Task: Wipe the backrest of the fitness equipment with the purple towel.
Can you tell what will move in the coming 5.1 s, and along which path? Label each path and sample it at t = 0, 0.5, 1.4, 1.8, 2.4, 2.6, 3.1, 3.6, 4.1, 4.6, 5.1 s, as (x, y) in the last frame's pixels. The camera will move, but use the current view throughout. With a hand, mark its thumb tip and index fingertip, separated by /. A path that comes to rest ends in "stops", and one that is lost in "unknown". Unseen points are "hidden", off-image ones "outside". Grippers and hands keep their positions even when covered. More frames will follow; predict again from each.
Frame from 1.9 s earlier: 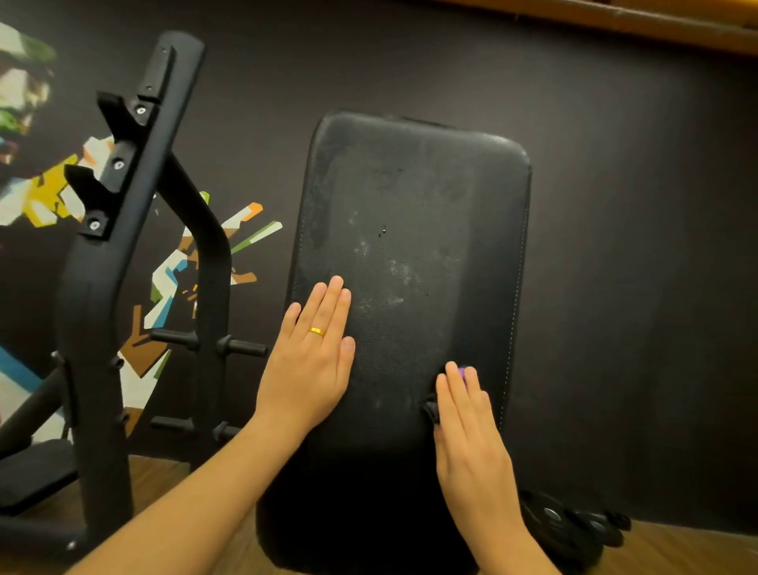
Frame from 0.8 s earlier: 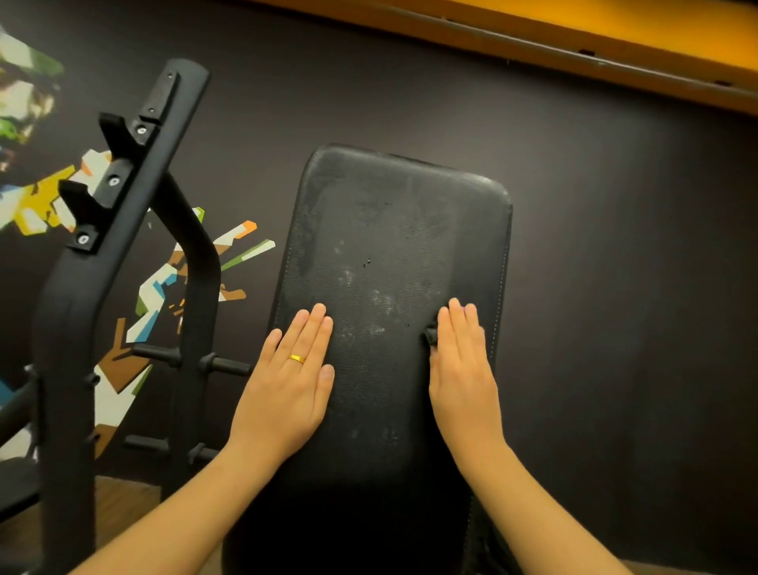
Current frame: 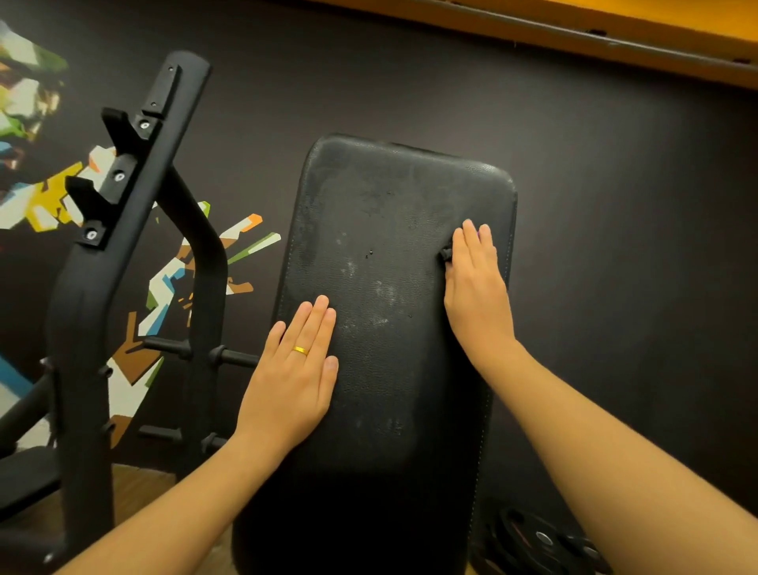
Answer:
purple and black towel: (459, 251) (451, 197) (436, 189) (330, 189) (453, 221) (450, 233) (445, 244) (445, 226) (440, 259) (434, 302) (426, 359)
right hand: (454, 266)/(462, 235) (450, 210)/(451, 176) (437, 196)/(445, 175) (331, 210)/(327, 182) (444, 232)/(456, 205) (425, 241)/(449, 220) (437, 255)/(457, 226) (443, 237)/(455, 208) (436, 274)/(450, 244) (427, 313)/(438, 281) (422, 369)/(431, 332)

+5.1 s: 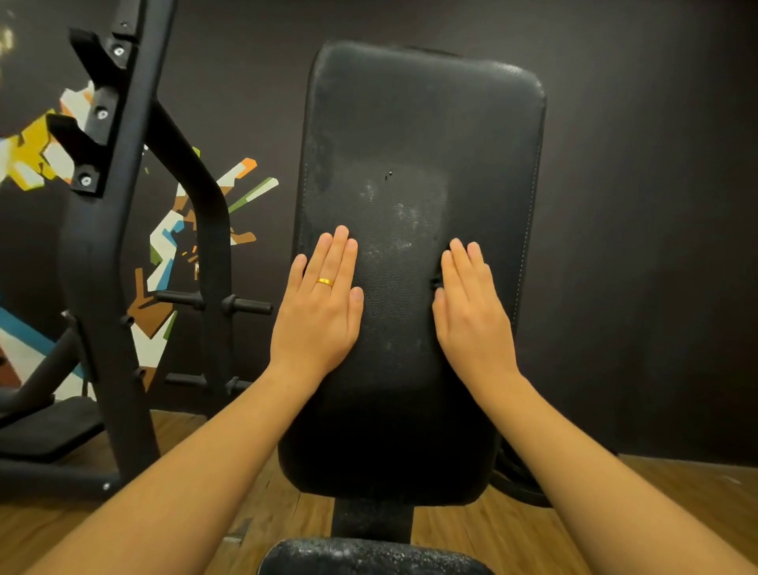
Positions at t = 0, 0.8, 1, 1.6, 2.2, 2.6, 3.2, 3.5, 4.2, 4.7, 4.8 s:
purple and black towel: (451, 281) (445, 306) (439, 359) (360, 407) (381, 417) (389, 432) (376, 418) (289, 381) (313, 299) (323, 217) (327, 192)
left hand: (354, 287)/(345, 239) (352, 286)/(345, 238) (352, 285)/(345, 238) (352, 286)/(345, 240) (359, 405)/(344, 348) (366, 421)/(382, 391) (376, 432)/(380, 379) (292, 400)/(279, 353) (324, 314)/(321, 274) (327, 232)/(322, 196) (331, 200)/(325, 165)
right hand: (447, 291)/(455, 254) (440, 317)/(451, 281) (434, 367)/(443, 328) (358, 422)/(363, 377) (362, 426)/(407, 370) (443, 392)/(451, 345) stops

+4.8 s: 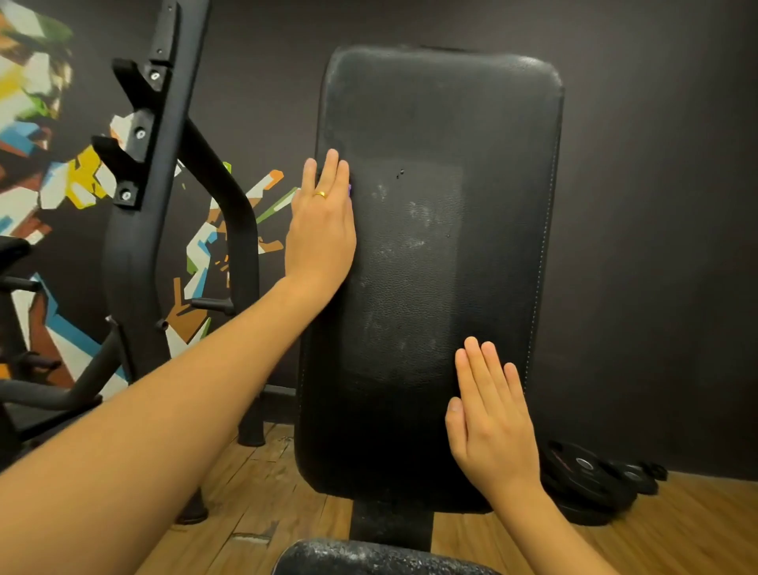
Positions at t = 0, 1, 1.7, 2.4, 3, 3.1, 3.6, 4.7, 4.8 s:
purple and black towel: (339, 194) (345, 233) (346, 221) (346, 369) (359, 162) (360, 159) (364, 141) hidden hidden
left hand: (343, 202)/(337, 168) (346, 242)/(340, 196) (346, 231)/(341, 191) (339, 399)/(342, 341) (353, 173)/(356, 129) (356, 209)/(360, 164) (360, 155)/(357, 111) (349, 404)/(348, 356) (346, 401)/(348, 353)
right hand: (459, 394)/(465, 348) (455, 396)/(463, 351) (457, 395)/(464, 349) (459, 394)/(466, 348) (458, 396)/(464, 351) (457, 395)/(463, 352) (458, 397)/(466, 353) (469, 345)/(479, 297) (471, 345)/(480, 296)

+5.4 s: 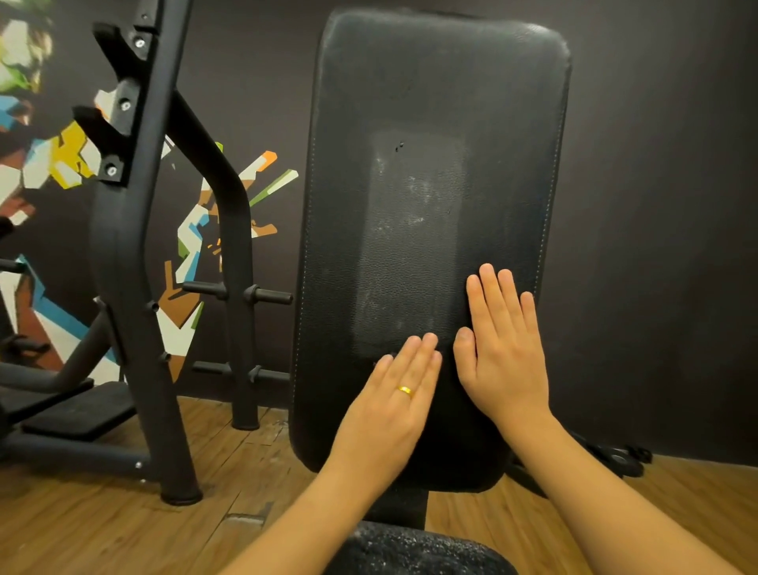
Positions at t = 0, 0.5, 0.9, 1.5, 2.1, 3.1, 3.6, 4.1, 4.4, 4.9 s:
left hand: (402, 388)/(427, 348) (379, 376)/(392, 326) (339, 328)/(352, 274) (358, 292)/(356, 247) (368, 161)/(366, 121) (375, 140)/(378, 93) (365, 350)/(359, 300) (414, 362)/(429, 313) (373, 362)/(392, 312) (390, 359)/(412, 311)

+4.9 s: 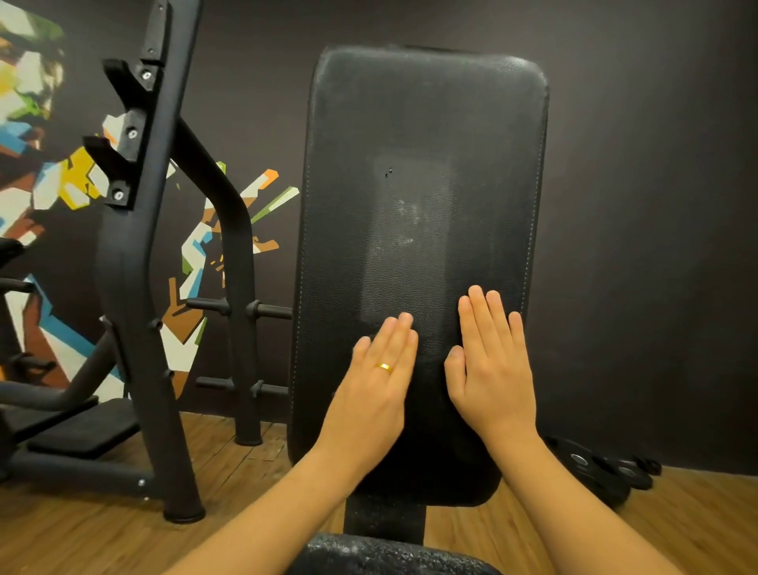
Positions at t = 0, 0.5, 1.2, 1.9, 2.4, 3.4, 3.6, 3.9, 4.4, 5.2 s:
left hand: (384, 376)/(406, 328) (348, 312)/(356, 253) (362, 301)/(367, 256) (386, 271)/(392, 221) (428, 244)/(430, 197) (444, 180)/(458, 125) (431, 244)/(446, 196) (403, 369)/(421, 320) (391, 361)/(389, 316) (345, 349)/(343, 305)
right hand: (462, 343)/(472, 297) (463, 343)/(472, 297) (460, 345)/(470, 298) (462, 344)/(471, 299) (462, 345)/(470, 298) (463, 345)/(472, 298) (463, 345)/(471, 298) (463, 346)/(472, 299) (461, 350)/(467, 302) (366, 387)/(393, 333)

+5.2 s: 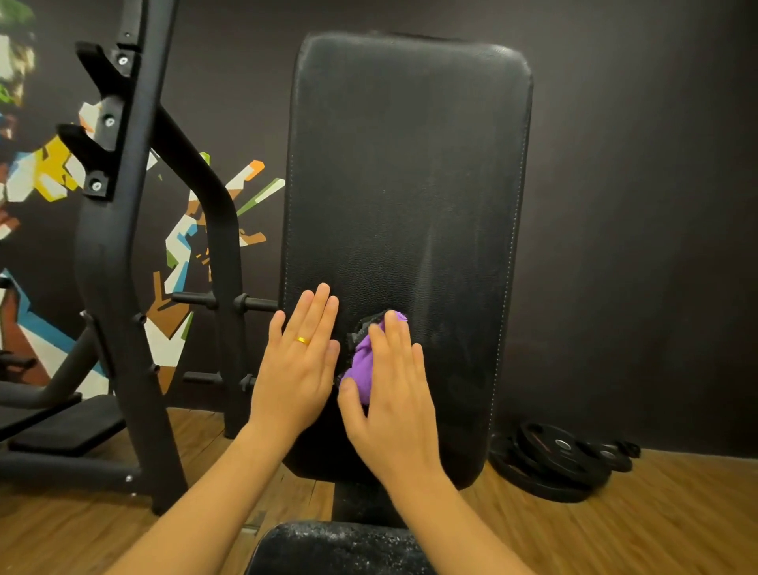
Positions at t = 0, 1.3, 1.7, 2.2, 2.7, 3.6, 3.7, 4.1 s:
purple and black towel: (371, 356) (412, 294) (410, 311) (447, 219) (461, 287) (452, 294) (443, 252) (436, 199)
left hand: (330, 340)/(327, 296) (330, 340)/(327, 296) (329, 340)/(326, 296) (332, 340)/(327, 297) (343, 350)/(326, 299) (367, 319)/(348, 263) (381, 282)/(364, 223) (387, 249)/(380, 188)
right hand: (351, 376)/(377, 323) (412, 304)/(427, 266) (409, 324)/(424, 279) (450, 233)/(464, 192) (462, 304)/(474, 257) (458, 318)/(464, 262) (449, 271)/(457, 219) (443, 218)/(442, 161)

